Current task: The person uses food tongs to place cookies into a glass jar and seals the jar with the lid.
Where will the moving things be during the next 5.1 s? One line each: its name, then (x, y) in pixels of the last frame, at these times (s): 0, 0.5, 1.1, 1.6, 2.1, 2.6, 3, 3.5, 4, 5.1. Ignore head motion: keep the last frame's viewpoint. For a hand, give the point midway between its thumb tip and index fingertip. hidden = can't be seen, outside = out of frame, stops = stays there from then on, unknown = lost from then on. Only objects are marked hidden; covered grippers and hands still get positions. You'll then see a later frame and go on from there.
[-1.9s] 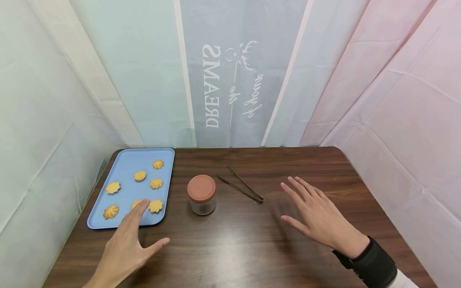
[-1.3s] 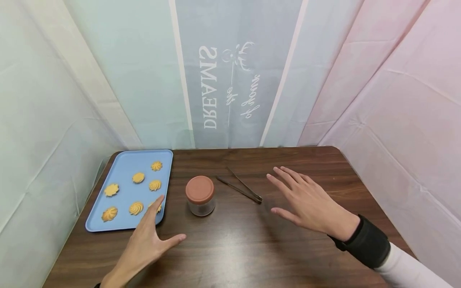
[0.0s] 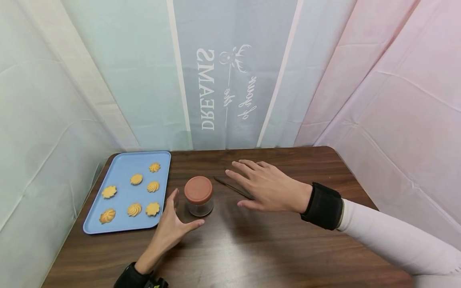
left hand: (191, 206) (194, 204) (195, 202) (198, 200) (199, 197) (201, 196) (202, 195) (204, 195) (204, 196) (208, 200)
right hand: (235, 190) (224, 191) (213, 188) (205, 188) (199, 190) (194, 193) (191, 197) (191, 198) (192, 200) (198, 205)

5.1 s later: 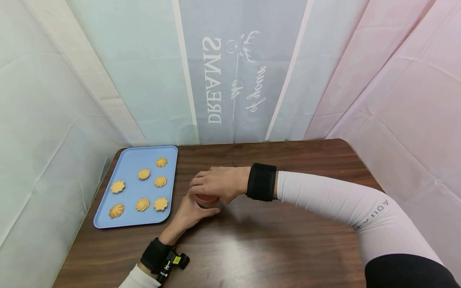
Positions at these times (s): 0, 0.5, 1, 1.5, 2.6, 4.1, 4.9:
round reddish-brown jar lid: (206, 190) (203, 189) (204, 190) (205, 192) hidden (213, 188) (244, 194)
right hand: (206, 202) (195, 194) (200, 197) (203, 201) (196, 193) (210, 194) (243, 199)

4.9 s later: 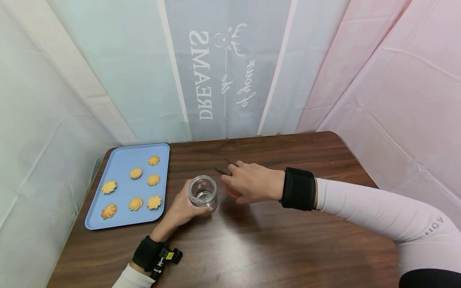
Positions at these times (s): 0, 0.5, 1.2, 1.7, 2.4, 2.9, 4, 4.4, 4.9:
round reddish-brown jar lid: (236, 189) (245, 198) (249, 210) (250, 213) stops
metal food tongs: (229, 171) (229, 171) (229, 171) (229, 171) (229, 171) (229, 171) (229, 171) (229, 171) (240, 174)
left hand: (209, 196) (209, 195) (208, 196) (209, 195) (209, 196) (209, 196) (210, 196) (206, 192) (203, 187)
right hand: (235, 194) (244, 203) (248, 216) (249, 220) (250, 221) (244, 208) (245, 181) stops

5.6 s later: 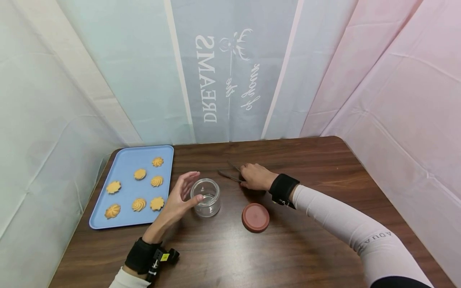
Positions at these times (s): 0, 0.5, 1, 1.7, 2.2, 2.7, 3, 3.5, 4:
metal food tongs: (240, 176) (241, 176) (245, 171) (243, 163) (233, 168) (219, 180) (216, 181) (211, 188) (208, 191)
left hand: (201, 185) (198, 183) (192, 180) (185, 174) (183, 174) (188, 178) (192, 181) (200, 187) (205, 193)
right hand: (245, 180) (248, 181) (253, 175) (251, 168) (241, 172) (235, 181) (234, 182) (227, 189) (226, 192)

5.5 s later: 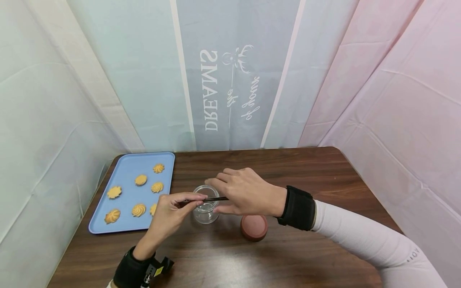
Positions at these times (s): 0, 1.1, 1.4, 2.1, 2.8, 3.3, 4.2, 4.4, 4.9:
clear glass jar: (206, 205) (206, 205) (206, 205) (206, 205) (206, 205) (205, 203) (202, 211) (200, 213) (197, 214)
metal food tongs: (210, 200) (209, 197) (209, 197) (213, 192) (219, 188) (222, 185) (222, 182) (220, 181) (217, 175)
left hand: (205, 203) (202, 199) (203, 199) (193, 189) (200, 201) (209, 202) (208, 210) (206, 212) (205, 215)
right hand: (214, 199) (226, 202) (228, 203) (234, 199) (239, 195) (240, 193) (236, 190) (234, 189) (228, 182)

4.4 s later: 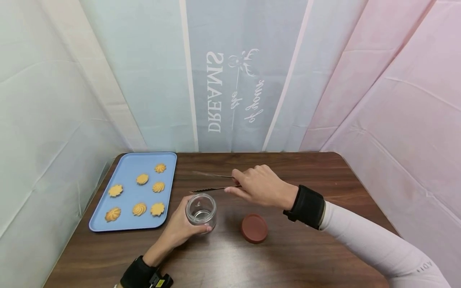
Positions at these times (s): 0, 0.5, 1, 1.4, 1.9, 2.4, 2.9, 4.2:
clear glass jar: (202, 214) (199, 215) (200, 214) (199, 215) (198, 218) (195, 222) (193, 224) (191, 224)
metal food tongs: (223, 182) (220, 176) (215, 176) (205, 178) (199, 180) (191, 188) (185, 196) (178, 199)
left hand: (208, 213) (206, 216) (206, 217) (205, 217) (206, 220) (204, 225) (200, 227) (199, 226)
right hand: (237, 190) (231, 183) (224, 183) (215, 184) (209, 186) (201, 193) (194, 199) (187, 202)

